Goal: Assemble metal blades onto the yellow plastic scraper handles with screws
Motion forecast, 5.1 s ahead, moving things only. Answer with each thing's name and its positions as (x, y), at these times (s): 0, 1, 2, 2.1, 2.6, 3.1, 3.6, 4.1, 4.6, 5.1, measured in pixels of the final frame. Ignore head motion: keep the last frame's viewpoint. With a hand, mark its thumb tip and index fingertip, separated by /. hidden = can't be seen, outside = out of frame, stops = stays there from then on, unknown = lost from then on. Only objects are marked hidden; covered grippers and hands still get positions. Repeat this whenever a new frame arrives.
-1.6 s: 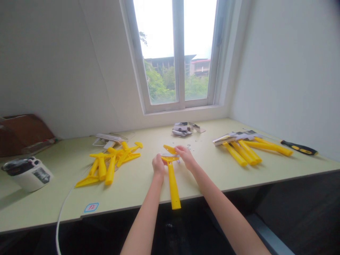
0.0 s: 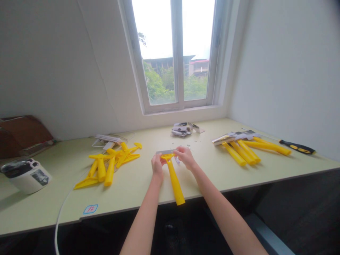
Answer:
yellow plastic clamp plate: hidden hidden (183, 158) (185, 155) (163, 152) (166, 154) stops
left hand: (162, 154)/(163, 154) (163, 154)/(165, 154) (161, 154)/(163, 155) (161, 154)/(163, 155) (160, 154)/(162, 155) (161, 155)/(163, 156) (161, 156)/(163, 156) (161, 156)/(164, 156) (154, 151)/(164, 154) (163, 154)/(163, 156)
right hand: (174, 151)/(177, 155) (175, 153)/(175, 156) (186, 159)/(188, 163) (189, 157)/(190, 162) (167, 150)/(166, 153) (171, 153)/(170, 156) (170, 155)/(170, 154) stops

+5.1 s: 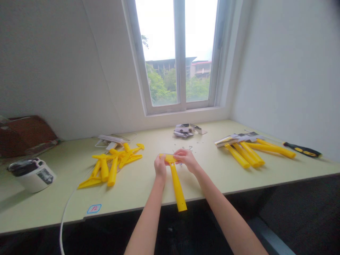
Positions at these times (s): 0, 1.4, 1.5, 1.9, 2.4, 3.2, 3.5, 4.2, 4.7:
yellow plastic scraper handle: (177, 185) (170, 182) (170, 183) stops
yellow plastic clamp plate: (168, 157) (173, 156) (175, 157) (177, 160) (178, 160) (174, 158) (174, 158) (178, 160) (179, 161)
left hand: (165, 155)/(166, 157) (174, 157)/(175, 159) (176, 159)/(178, 160) (178, 161)/(180, 163) (177, 159)/(179, 163) (174, 159)/(175, 161) (175, 160)/(175, 162) (178, 161)/(180, 166) (178, 164)/(180, 166)
right hand: (173, 156)/(175, 156) (176, 155)/(176, 152) (177, 154)/(175, 152) (175, 156)/(174, 157) (176, 157)/(174, 156) (184, 147)/(183, 150) (200, 151)/(198, 151) (180, 154)/(179, 154) (175, 158)/(175, 157)

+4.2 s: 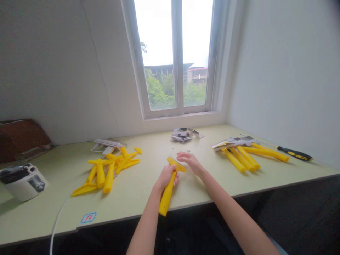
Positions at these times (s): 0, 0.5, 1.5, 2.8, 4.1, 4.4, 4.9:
right hand: (178, 159)/(177, 158) (173, 163)/(173, 162) (174, 161)/(175, 161) (192, 156)/(191, 158) (176, 165)/(176, 164) (178, 161)/(177, 162) (179, 164)/(180, 167)

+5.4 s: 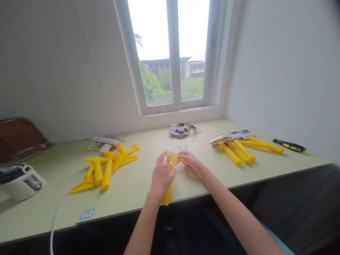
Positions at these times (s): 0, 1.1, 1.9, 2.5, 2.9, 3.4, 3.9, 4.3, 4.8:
yellow plastic scraper handle: (168, 188) (170, 179) (160, 171) (162, 173) (163, 174) (163, 174) (159, 171) stops
yellow plastic clamp plate: (172, 157) (172, 151) (163, 149) (168, 150) (168, 151) (169, 152) (162, 150) (159, 151) (162, 151)
metal scraper blade: hidden (172, 147) (163, 146) (168, 146) (169, 147) (170, 148) (162, 147) (159, 148) (162, 148)
small clear-handled screwdriver: hidden (174, 161) (174, 161) (174, 161) (174, 161) (174, 161) (174, 161) (176, 152) (176, 147)
left hand: (173, 166)/(174, 156) (171, 162)/(177, 153) (164, 156)/(159, 150) (168, 158)/(164, 150) (170, 159)/(166, 152) (171, 161)/(167, 152) (162, 156)/(158, 149) (160, 156)/(156, 150) (163, 156)/(158, 151)
right hand: (178, 158)/(178, 158) (182, 148)/(179, 152) (183, 149)/(182, 149) (178, 150)/(176, 149) (171, 149)/(170, 149) (171, 150)/(169, 150) (173, 152)/(174, 153) (177, 152)/(178, 154) (179, 147)/(175, 148)

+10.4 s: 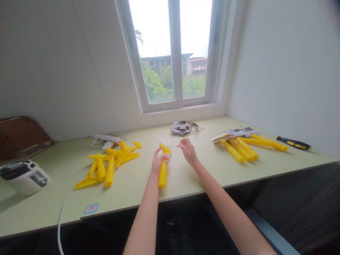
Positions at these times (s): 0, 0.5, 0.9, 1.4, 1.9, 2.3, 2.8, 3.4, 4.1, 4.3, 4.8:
small clear-handled screwdriver: (178, 146) (179, 145) (179, 144) (178, 154) (179, 156) (179, 156) (179, 156) (179, 156) (179, 156) (177, 154) (180, 144)
left hand: (168, 155)/(161, 147) (169, 155)/(162, 147) (166, 154)/(160, 148) (163, 154)/(157, 148) (164, 154)/(159, 149) (165, 155)/(160, 149) (166, 154)/(161, 148) (166, 154)/(163, 146) (163, 153)/(158, 148) stops
right hand: (181, 144)/(181, 144) (181, 144)/(181, 145) (183, 142)/(181, 142) (180, 154)/(178, 155) (195, 145)/(191, 144) (181, 144)/(183, 145) (179, 144)/(178, 145) (172, 148)/(171, 149) (176, 151)/(176, 150) (179, 155)/(179, 156) (180, 143)/(182, 143)

